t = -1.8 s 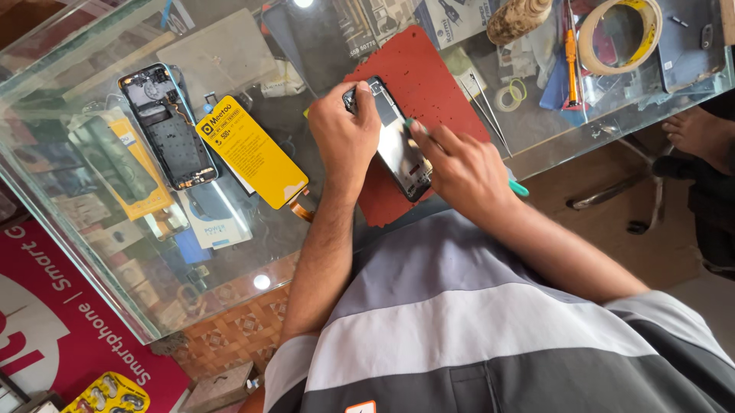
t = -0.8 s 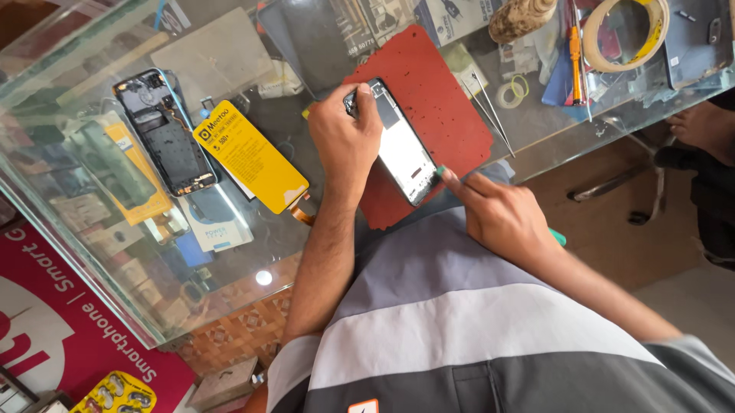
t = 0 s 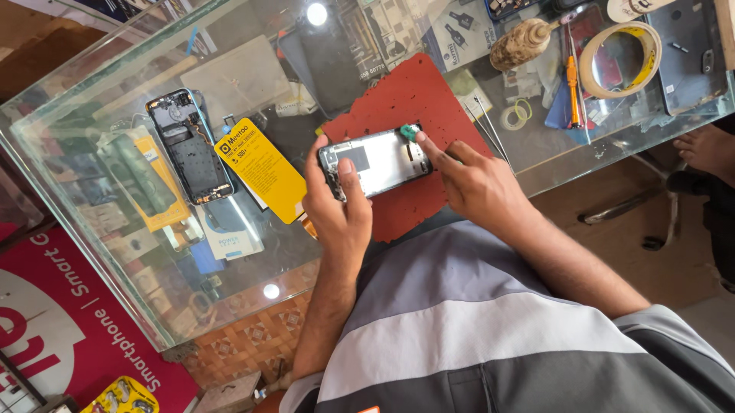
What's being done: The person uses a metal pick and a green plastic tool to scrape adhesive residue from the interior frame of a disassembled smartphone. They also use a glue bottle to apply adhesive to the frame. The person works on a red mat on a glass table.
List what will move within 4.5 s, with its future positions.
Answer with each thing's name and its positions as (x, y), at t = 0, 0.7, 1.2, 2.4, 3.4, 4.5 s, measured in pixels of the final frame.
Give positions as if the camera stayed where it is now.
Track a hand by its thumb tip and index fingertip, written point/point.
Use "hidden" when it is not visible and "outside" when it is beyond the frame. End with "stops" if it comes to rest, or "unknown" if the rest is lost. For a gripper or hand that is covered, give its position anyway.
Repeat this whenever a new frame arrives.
green toothbrush: (450, 161) (471, 189) (453, 158) (450, 152) (481, 184) (434, 151)
left hand: (345, 162)/(327, 139) (351, 175)/(335, 151) (351, 178)/(337, 154) (339, 149)/(336, 131) (354, 119)/(361, 115) (356, 119)/(361, 114)
right hand: (449, 170)/(423, 131) (471, 196)/(441, 153) (457, 184)/(435, 135) (451, 165)/(418, 133) (487, 198)/(441, 161) (445, 170)/(399, 128)

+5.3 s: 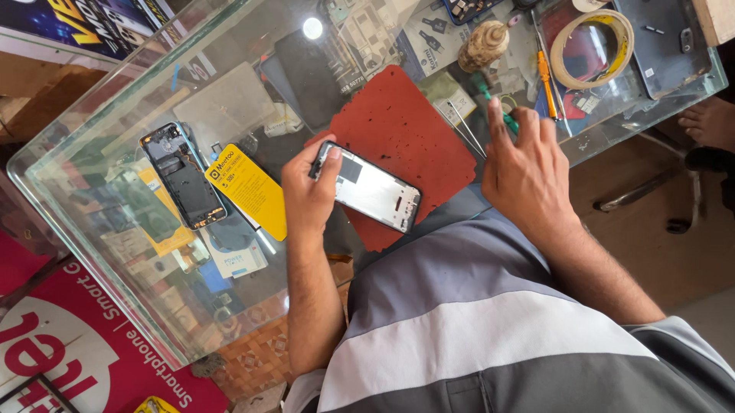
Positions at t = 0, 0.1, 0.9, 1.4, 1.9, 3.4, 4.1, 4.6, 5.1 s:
silver phone inner frame: (367, 188) (369, 187) (383, 178) (383, 179) (383, 178) (381, 177) (373, 181) stops
metal tweezers (pick): (465, 128) (465, 128) (433, 185) (420, 178) (414, 174) (399, 163) (360, 144) stops
left hand: (332, 149)/(331, 138) (337, 147)/(336, 139) (341, 136)/(346, 136) (341, 136)/(346, 137) (341, 135)/(346, 136) (341, 134)/(345, 136) (341, 135)/(346, 136) (326, 136)/(345, 142) (337, 142)/(350, 135)
right hand: (488, 152)/(485, 105) (478, 152)/(484, 120) (450, 199)/(440, 183) (454, 203)/(426, 176) (449, 201)/(423, 173) (434, 193)/(410, 164) (386, 164)/(360, 136) stops

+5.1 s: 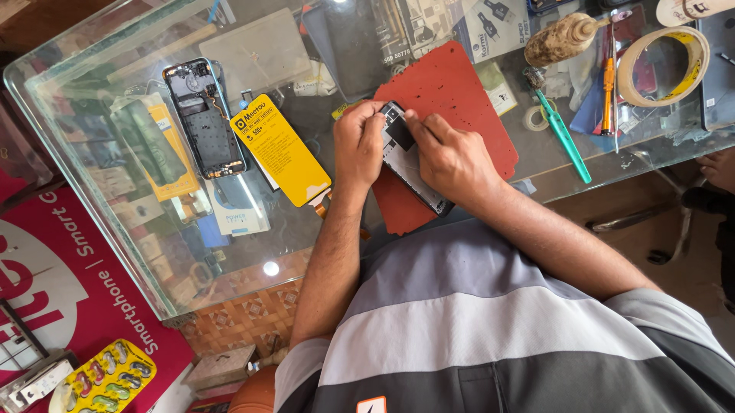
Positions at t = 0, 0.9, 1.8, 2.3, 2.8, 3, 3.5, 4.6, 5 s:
silver phone inner frame: (407, 158) (403, 161) (421, 157) (427, 172) (402, 162) (403, 165) (410, 168) stops
metal tweezers (pick): (405, 115) (400, 116) (446, 149) (481, 200) (466, 146) (458, 142) (456, 136) (457, 143) (453, 136)
left hand: (378, 112)/(391, 107) (376, 113)/(391, 108) (385, 104)/(385, 121) (395, 138)/(399, 120) (377, 166)/(345, 127) (392, 179)/(347, 131) (421, 200)/(362, 141) (422, 199)/(371, 146) (423, 199)/(371, 146)
right hand: (427, 146)/(406, 114) (426, 146)/(405, 113) (465, 166)/(451, 148) (500, 223)/(483, 200) (474, 169)/(467, 142) (470, 167)/(461, 139) (465, 161)/(456, 134) (461, 162)/(457, 140) (465, 162)/(457, 131)

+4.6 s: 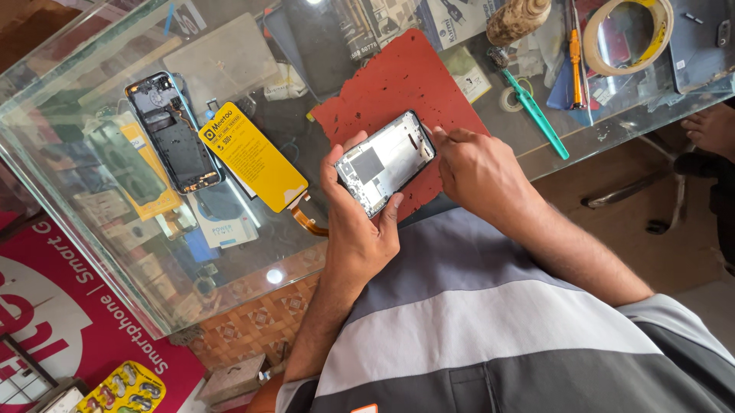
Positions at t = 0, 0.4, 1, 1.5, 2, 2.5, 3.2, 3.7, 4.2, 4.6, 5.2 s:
silver phone inner frame: (385, 163) (385, 163) (388, 160) (385, 162) (385, 165) (381, 151) (374, 147) (368, 151) (373, 160) stops
green toothbrush: (533, 109) (533, 109) (533, 109) (533, 109) (533, 109) (533, 109) (519, 108) (507, 102) (436, 157) (455, 171) (462, 187)
metal tweezers (pick): (432, 132) (428, 125) (444, 145) (442, 148) (434, 130) (518, 88) (494, 71) stops
left hand: (402, 192)/(342, 145) (403, 192)/(343, 145) (403, 191)/(343, 143) (402, 193)/(347, 150) (403, 196)/(346, 153) (378, 185)/(324, 136) (341, 137)/(340, 122) (343, 153)/(315, 132) (355, 166)/(327, 139) (353, 165)/(328, 138) (358, 169)/(331, 144)
right hand: (440, 150)/(434, 128) (445, 150)/(434, 119) (461, 171)/(450, 141) (462, 178)/(451, 145) (449, 162)/(440, 127) (524, 129)/(524, 97) (539, 116)/(545, 87) (530, 114)/(533, 82) (465, 154)/(435, 103) (477, 176)/(440, 126) (482, 195)/(449, 143)

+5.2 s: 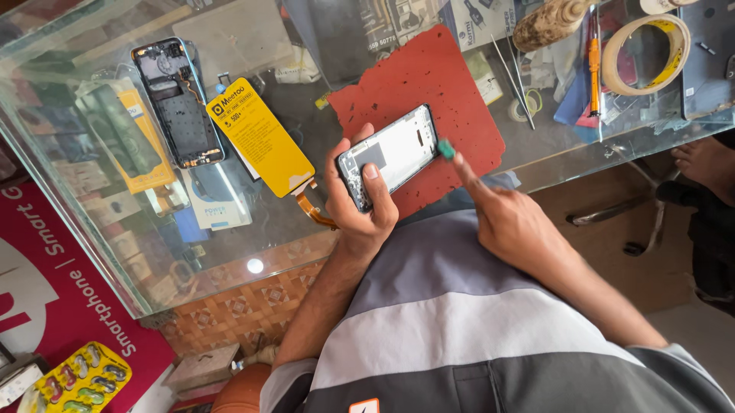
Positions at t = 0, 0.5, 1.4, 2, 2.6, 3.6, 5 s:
silver phone inner frame: (388, 156) (393, 160) (400, 145) (403, 143) (401, 142) (404, 143) (401, 130)
green toothbrush: (485, 193) (527, 182) (459, 162) (505, 196) (477, 173) (494, 190) (504, 192)
left hand: (371, 165)/(347, 137) (371, 156)/(348, 124) (375, 103)/(370, 96) (375, 100)/(372, 94) (377, 98)/(373, 93) (378, 100)/(375, 94) (367, 107)/(356, 91)
right hand: (486, 203)/(460, 150) (507, 206)/(480, 159) (461, 167)/(426, 124) (512, 206)/(472, 160) (489, 193)/(448, 143) (503, 213)/(459, 158) (494, 212)/(469, 162)

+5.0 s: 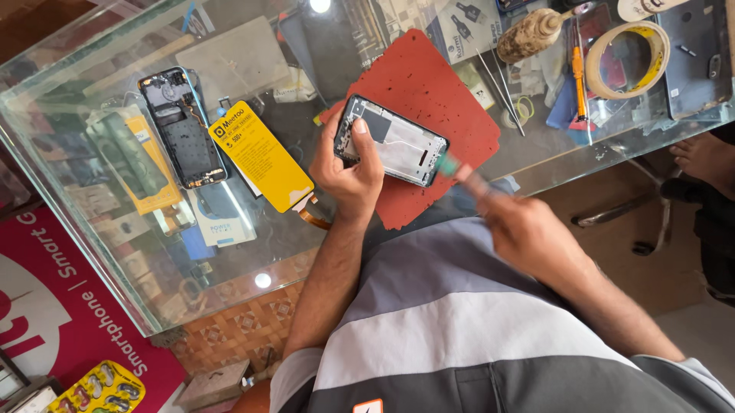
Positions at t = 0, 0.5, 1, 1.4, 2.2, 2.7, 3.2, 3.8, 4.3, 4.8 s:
silver phone inner frame: (392, 141) (391, 141) (387, 130) (389, 125) (402, 140) (394, 169) (377, 170) stops
green toothbrush: (494, 197) (481, 172) (483, 166) (479, 161) (487, 208) (503, 183) (492, 119) stops
crusty glue bottle: (529, 36) (529, 36) (529, 36) (529, 36) (529, 36) (529, 36) (533, 31) (479, 161) (475, 164) (483, 167)
left hand: (358, 120)/(347, 105) (352, 121)/(343, 108) (354, 101)/(345, 90) (358, 91)/(351, 79) (368, 117)/(355, 103) (392, 166)/(352, 146) (414, 193)/(343, 133) (418, 193)/(355, 141) stops
right hand: (489, 217)/(461, 169) (488, 194)/(458, 145) (493, 186)/(452, 141) (488, 181)/(450, 136) (487, 220)/(454, 173) (493, 198)/(477, 169) (510, 57)/(567, 13) (468, 170)/(482, 134) (465, 177)/(476, 139) (472, 179)/(485, 143)

